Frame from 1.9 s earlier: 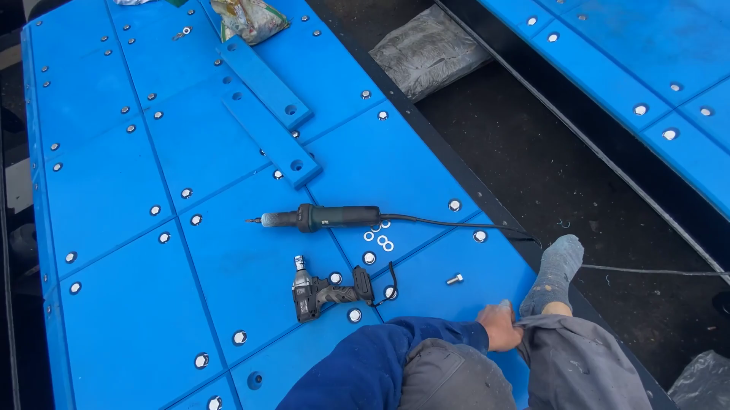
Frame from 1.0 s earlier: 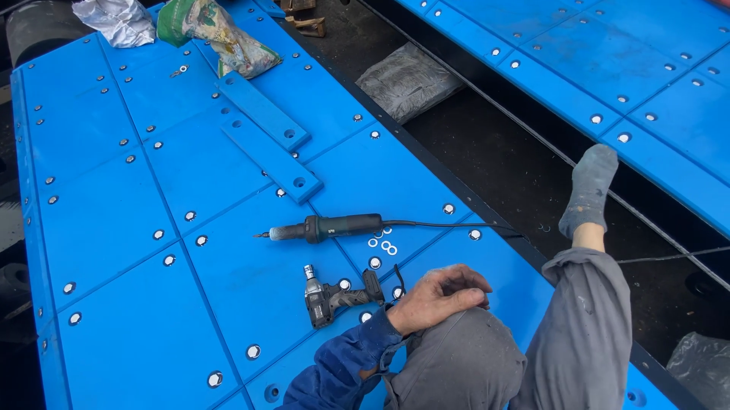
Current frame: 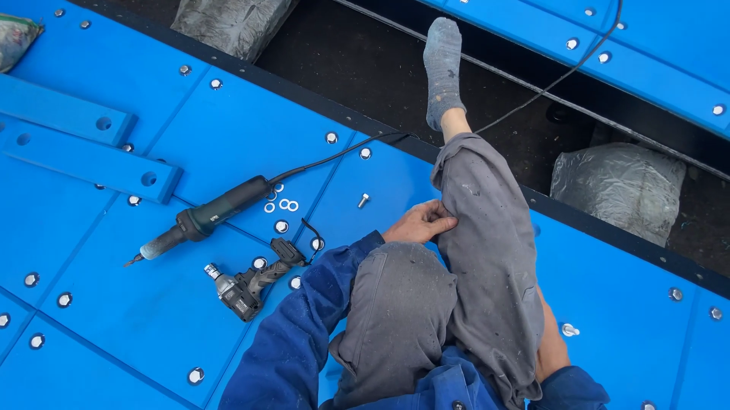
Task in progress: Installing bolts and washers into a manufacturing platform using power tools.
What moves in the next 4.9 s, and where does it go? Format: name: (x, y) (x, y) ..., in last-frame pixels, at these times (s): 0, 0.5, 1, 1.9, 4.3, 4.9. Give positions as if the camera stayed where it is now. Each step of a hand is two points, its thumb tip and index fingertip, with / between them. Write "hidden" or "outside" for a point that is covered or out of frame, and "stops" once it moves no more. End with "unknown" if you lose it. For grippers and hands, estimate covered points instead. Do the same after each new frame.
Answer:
left hand: (456, 222)/(454, 221) (451, 271)/(450, 273) (426, 231)/(420, 234) (385, 201)/(389, 203) (272, 169)/(262, 170) (319, 158)/(309, 155)
right hand: (529, 287)/(519, 275) (501, 220)/(498, 209) (470, 216)/(465, 209) (451, 211)/(448, 215) unknown

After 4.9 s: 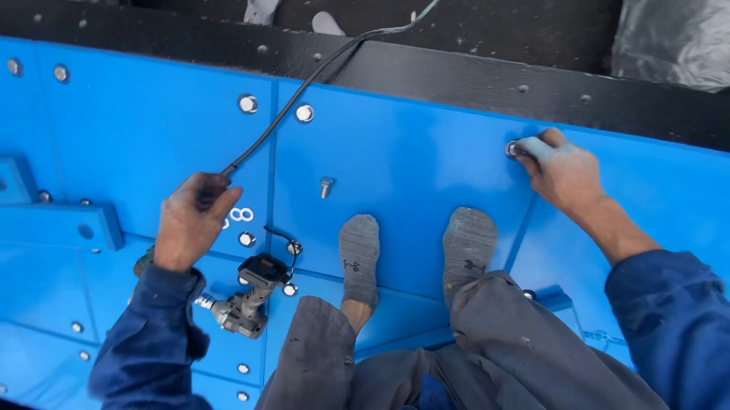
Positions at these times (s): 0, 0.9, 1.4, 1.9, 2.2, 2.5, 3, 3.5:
green and black corded die grinder: (148, 261) (164, 239) (168, 242) (137, 210) (238, 186) (512, 193) (481, 93) (425, 88)
left hand: (231, 193)/(218, 186) (204, 227)/(162, 207) (191, 248)/(158, 223) (175, 207)/(114, 191) (284, 183)/(249, 182) (546, 190)/(530, 141) (512, 81)/(487, 57) (468, 63)/(438, 37)
right hand: (518, 165)/(516, 152) (514, 161)/(530, 167) (514, 155)/(526, 150) (480, 206)/(482, 197) (484, 267)/(482, 255) (490, 306)/(467, 281) (590, 184)/(602, 174) (575, 147)/(590, 115)

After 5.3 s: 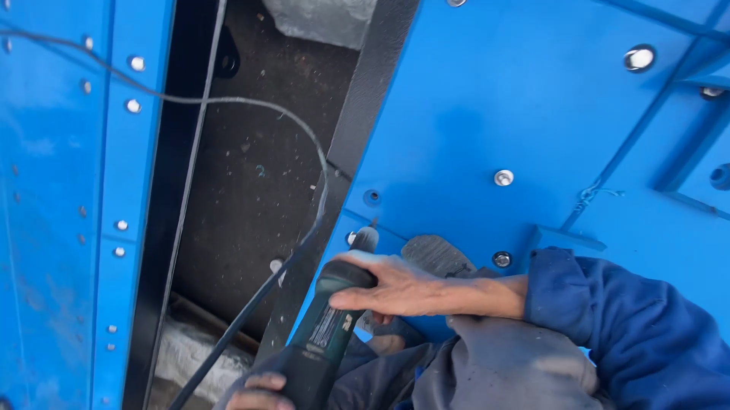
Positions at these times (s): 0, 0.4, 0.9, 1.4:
green and black corded die grinder: (325, 328) (301, 328) (305, 306) (325, 294)
right hand: (334, 308)/(325, 280) (364, 305)/(343, 247) (339, 299)/(336, 222) (355, 290)/(354, 230)

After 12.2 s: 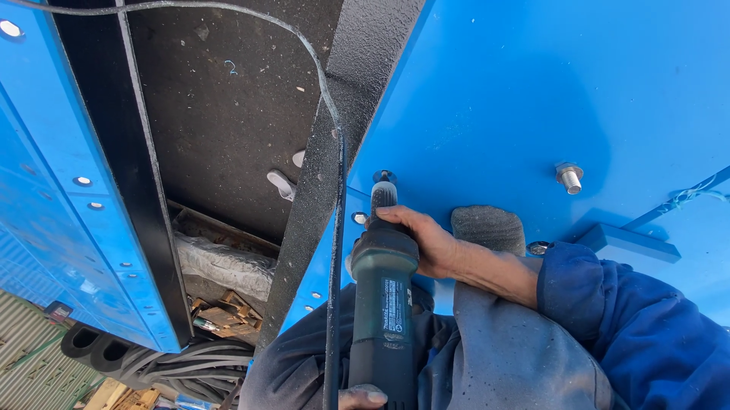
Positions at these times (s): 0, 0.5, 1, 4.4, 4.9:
green and black corded die grinder: (382, 313) (348, 331) (328, 367) (366, 304) (318, 354)
right hand: (384, 209)/(368, 228) (374, 229)/(361, 251) (361, 274)/(348, 280) (392, 217)/(380, 238) (380, 280)/(354, 260)

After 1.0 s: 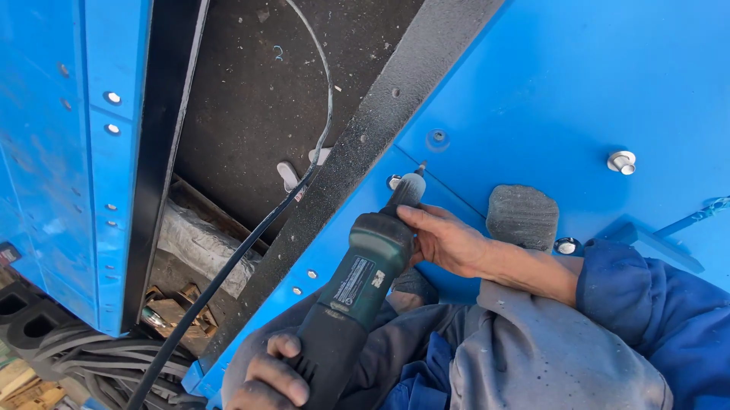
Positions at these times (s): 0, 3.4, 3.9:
green and black corded die grinder: (354, 290) (395, 249) (353, 266)
right hand: (404, 209)/(383, 221) (438, 172)/(421, 191) (436, 201)/(401, 192)

